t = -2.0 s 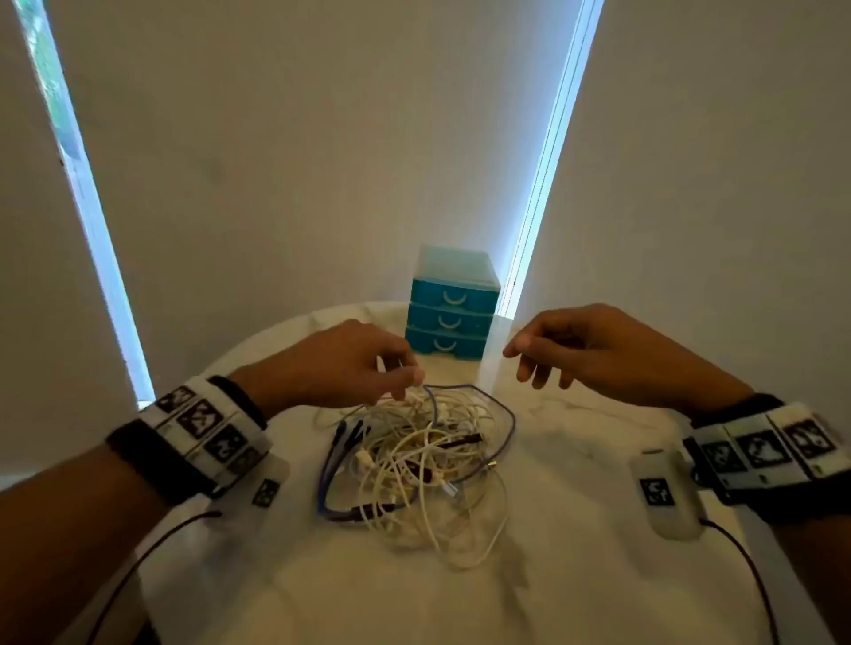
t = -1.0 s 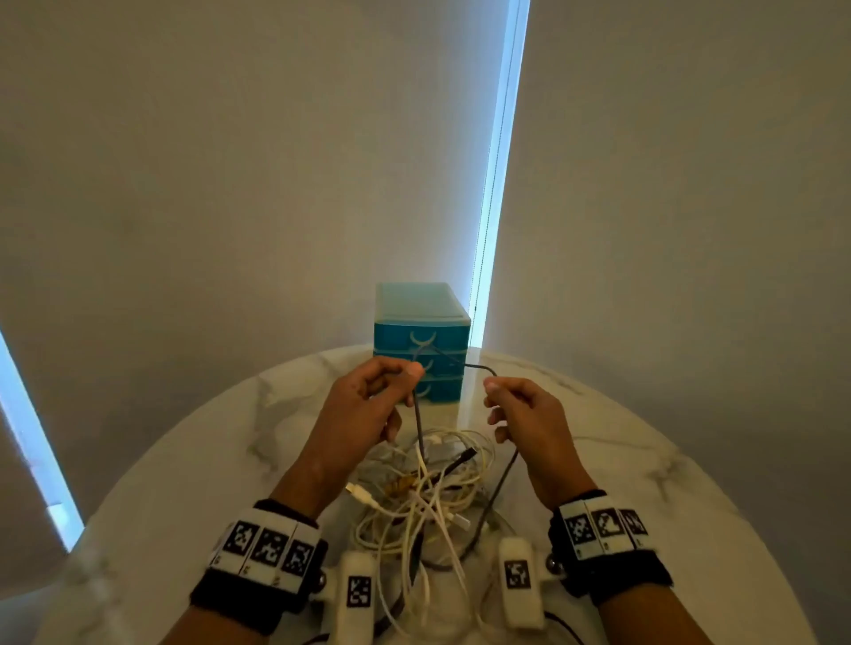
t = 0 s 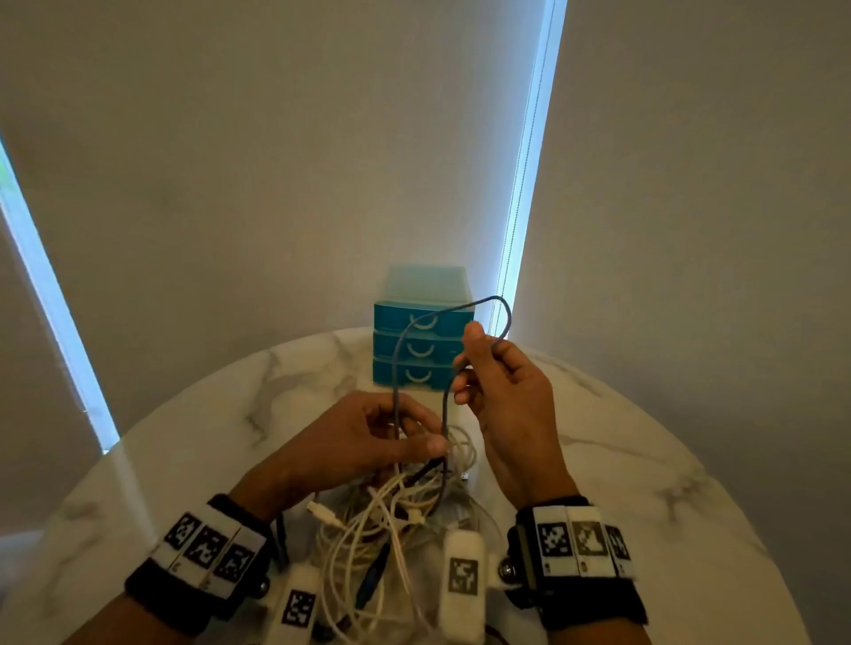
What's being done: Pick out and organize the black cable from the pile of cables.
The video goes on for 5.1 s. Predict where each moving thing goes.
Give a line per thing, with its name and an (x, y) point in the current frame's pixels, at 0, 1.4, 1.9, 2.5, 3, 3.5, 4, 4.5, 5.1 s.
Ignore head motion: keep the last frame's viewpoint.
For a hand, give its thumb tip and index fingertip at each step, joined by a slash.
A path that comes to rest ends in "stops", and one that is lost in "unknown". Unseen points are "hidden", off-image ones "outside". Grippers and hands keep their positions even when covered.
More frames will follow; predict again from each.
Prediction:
black multi-head cable: (481, 301) (463, 315) (386, 364) (504, 384) (382, 395) (411, 376) (484, 342) (501, 346) (503, 332)
tangled pile of cables: (392, 519) (389, 512) (375, 503) (405, 494) (399, 496) (408, 515) (416, 487) (423, 484) (438, 480)
left hand: (440, 441)/(440, 427) (408, 413)/(417, 402) (389, 381)/(394, 376) (383, 398)/(397, 386) (372, 382)/(379, 363) (397, 404)/(408, 366) (392, 383)/(412, 429) (410, 404)/(423, 420) (459, 512)/(478, 520)
right hand: (481, 334)/(462, 352) (484, 371)/(469, 371) (406, 430)/(412, 427) (558, 364)/(541, 364) (427, 436)/(436, 444) (425, 396)/(419, 410) (474, 371)/(466, 369) (495, 364)/(488, 370) (532, 350)/(520, 339)

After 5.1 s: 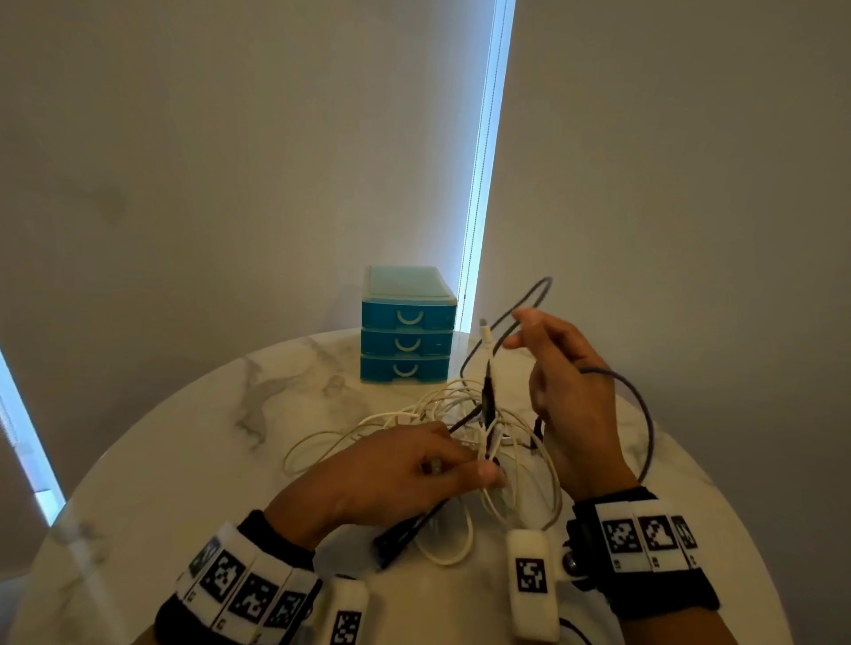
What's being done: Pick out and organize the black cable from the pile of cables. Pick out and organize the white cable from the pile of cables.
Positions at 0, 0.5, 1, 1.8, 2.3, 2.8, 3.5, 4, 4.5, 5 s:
black multi-head cable: (516, 309) (525, 300) (393, 299) (343, 288) (344, 308) (149, 364) (328, 349) (356, 336) (110, 533) (103, 549)
tangled pile of cables: (465, 446) (459, 464) (442, 470) (421, 468) stops
left hand: (494, 466)/(502, 477) (455, 393)/(467, 378) (388, 346)/(397, 349) (269, 287)/(285, 281) (194, 265)/(232, 292) outside (308, 340)/(300, 391) (332, 331)/(344, 361) (368, 328)/(378, 328) (362, 345)/(370, 354)
right hand: (540, 323)/(525, 316) (535, 320)/(504, 322) (443, 405)/(441, 402) (530, 353)/(512, 376) (537, 271)/(557, 301) (413, 290)/(400, 320) (369, 351)/(380, 361) (383, 332)/(376, 317) (407, 382)/(406, 373) (448, 369)/(446, 364)

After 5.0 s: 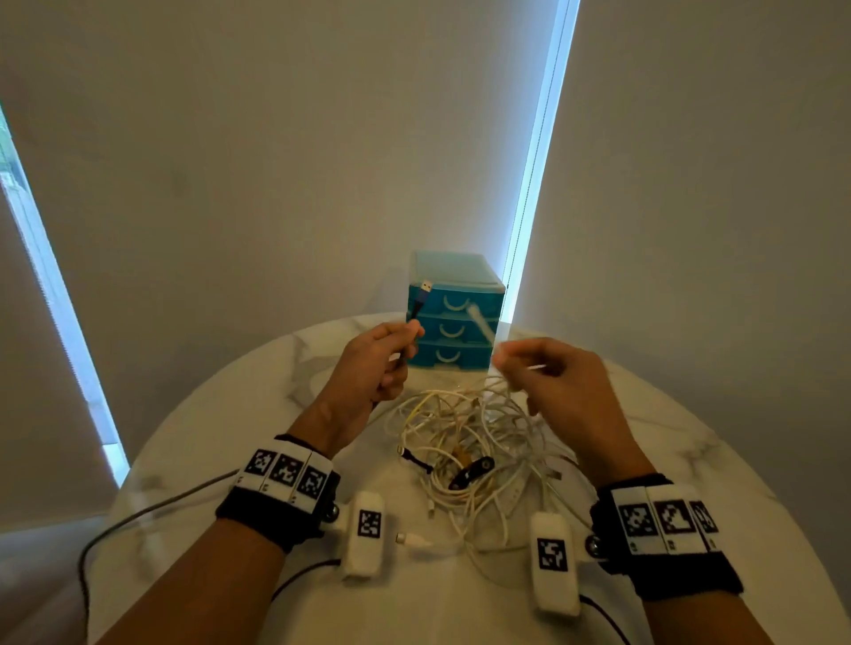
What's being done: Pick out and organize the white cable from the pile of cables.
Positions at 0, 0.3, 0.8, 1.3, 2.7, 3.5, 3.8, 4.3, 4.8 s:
black multi-head cable: (173, 500) (186, 503) (192, 508) (183, 522) (181, 517) (174, 534) (176, 543) (187, 536) (188, 535)
white charging cable: (487, 332) (520, 308) (459, 355) (499, 345) (598, 336) (543, 368) (637, 341) (615, 333) (511, 324)
tangled pile of cables: (468, 459) (468, 459) (481, 463) (489, 459) (484, 441) (472, 472) (488, 452) (491, 448) (479, 460)
left hand: (413, 328)/(419, 338) (462, 351)/(442, 354) (466, 359)/(421, 358) (477, 390)/(450, 372) (460, 370)/(450, 340) (463, 341)/(479, 337) (475, 360)/(476, 344) (471, 371)/(465, 357) (457, 344)/(455, 345)
right hand: (500, 357)/(498, 352) (527, 336)/(526, 324) (498, 367)/(490, 359) (511, 361)/(509, 357) (591, 314)/(578, 305) (458, 389)/(464, 372) (523, 342)/(513, 344) (591, 320)/(562, 319) (490, 362)/(485, 360)

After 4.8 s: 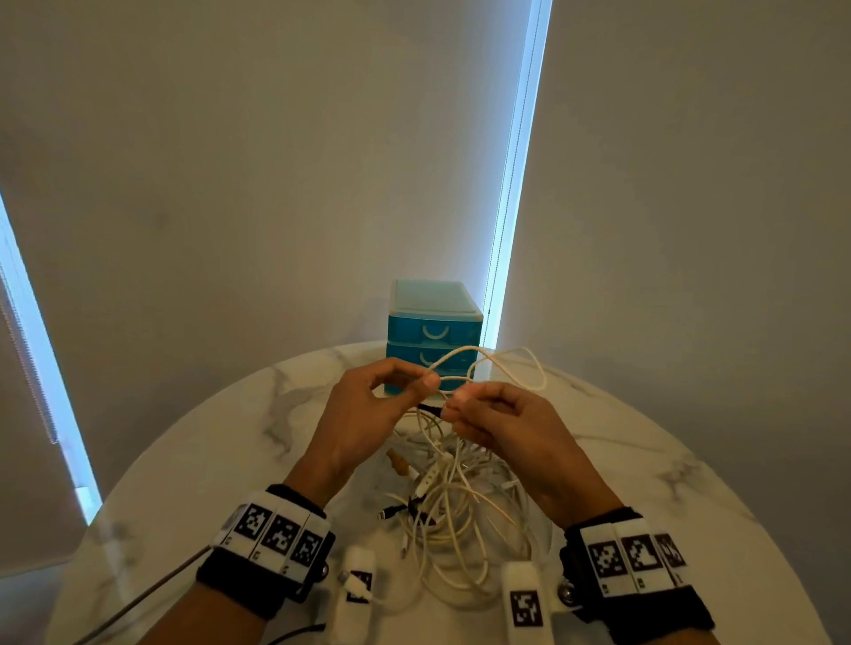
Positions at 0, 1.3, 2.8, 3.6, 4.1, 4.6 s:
black multi-head cable: (150, 589) (157, 594) (173, 591) (171, 588) (169, 592) (160, 591)
white charging cable: (485, 354) (523, 359) (541, 414) (580, 364) (572, 363) (492, 358)
tangled pile of cables: (455, 495) (461, 486) (461, 485) (466, 479) (458, 484) (454, 477)
left hand: (433, 375)/(431, 376) (454, 407)/(462, 389) (457, 393)/(456, 373) (456, 391)/(454, 386) (448, 381)/(449, 377) (409, 340)/(413, 328)
right hand: (465, 393)/(462, 390) (507, 367)/(490, 372) (482, 392)/(480, 388) (520, 353)/(501, 340) (511, 356)/(483, 360) (476, 407)/(477, 395)

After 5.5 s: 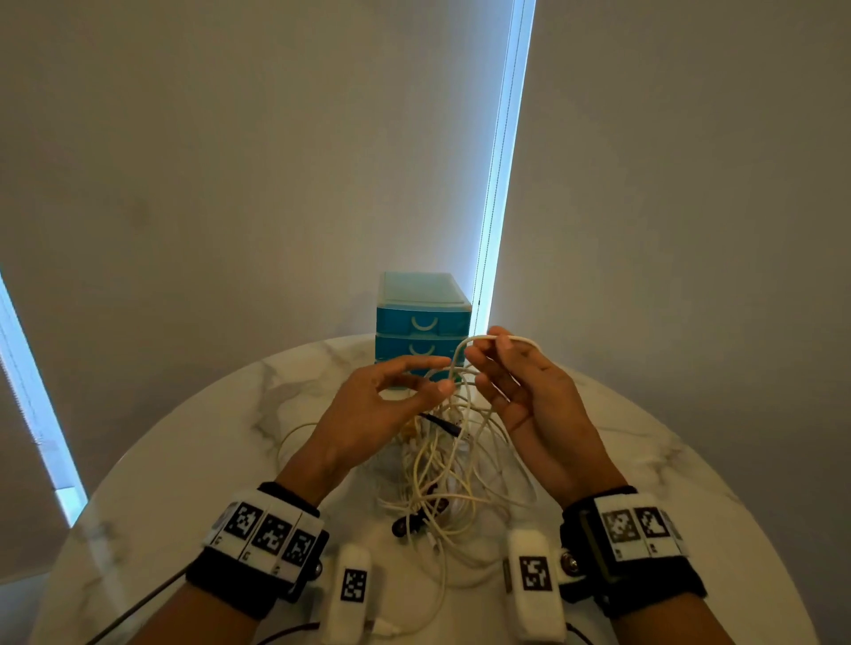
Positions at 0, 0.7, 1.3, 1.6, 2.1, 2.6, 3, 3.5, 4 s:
black multi-head cable: (144, 601) (157, 592) (138, 608) (137, 607) (134, 592) (147, 585) (126, 602) (330, 384) (375, 422)
white charging cable: (512, 338) (449, 320) (523, 328) (549, 329) (438, 345) (445, 377) (454, 373) (420, 346) (412, 409)
tangled pile of cables: (452, 468) (442, 480) (458, 481) (460, 475) (449, 473) (449, 473) (455, 468) (450, 466) (435, 465)
left hand: (444, 378)/(445, 355) (429, 361)/(429, 359) (451, 416)/(458, 402) (451, 413)/(456, 403) (380, 324)/(390, 361) (432, 355)/(437, 375) (435, 352)/(438, 391) (409, 314)/(367, 375) (402, 372)/(392, 379)
right hand: (511, 344)/(492, 332) (446, 406)/(444, 396) (481, 370)/(481, 373) (515, 353)/(504, 348) (479, 378)/(471, 373) (444, 379)/(459, 347) (475, 352)/(486, 344) (522, 337)/(510, 331) (510, 359)/(504, 340)

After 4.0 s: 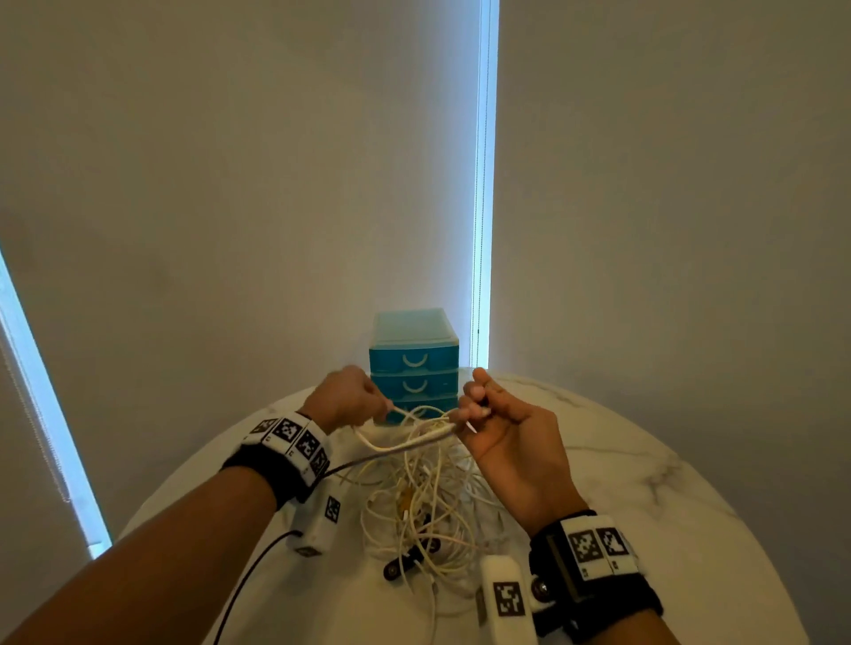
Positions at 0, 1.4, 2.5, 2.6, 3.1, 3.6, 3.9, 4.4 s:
black multi-head cable: (359, 461) (424, 541) (456, 581) (454, 583) (444, 591) (448, 591) (442, 594) (358, 629)
white charging cable: (399, 446) (475, 350) (378, 356) (318, 382) (341, 488) (426, 448) (356, 379) (300, 556)
tangled pile of cables: (423, 499) (427, 486) (424, 505) (423, 501) (418, 501) (422, 510) (425, 507) (402, 505)
left hand: (391, 410)/(383, 417) (466, 383)/(450, 374) (334, 246)/(312, 321) (301, 217)/(285, 283) (316, 406)/(288, 417) (449, 417)/(412, 425) (388, 314)/(375, 324) outside
right hand: (482, 393)/(474, 375) (479, 375)/(461, 401) (449, 442)/(454, 457) (441, 435)/(450, 458) (441, 436)/(454, 454) (435, 432)/(434, 455) (437, 440)/(439, 460) (405, 409)/(410, 439)

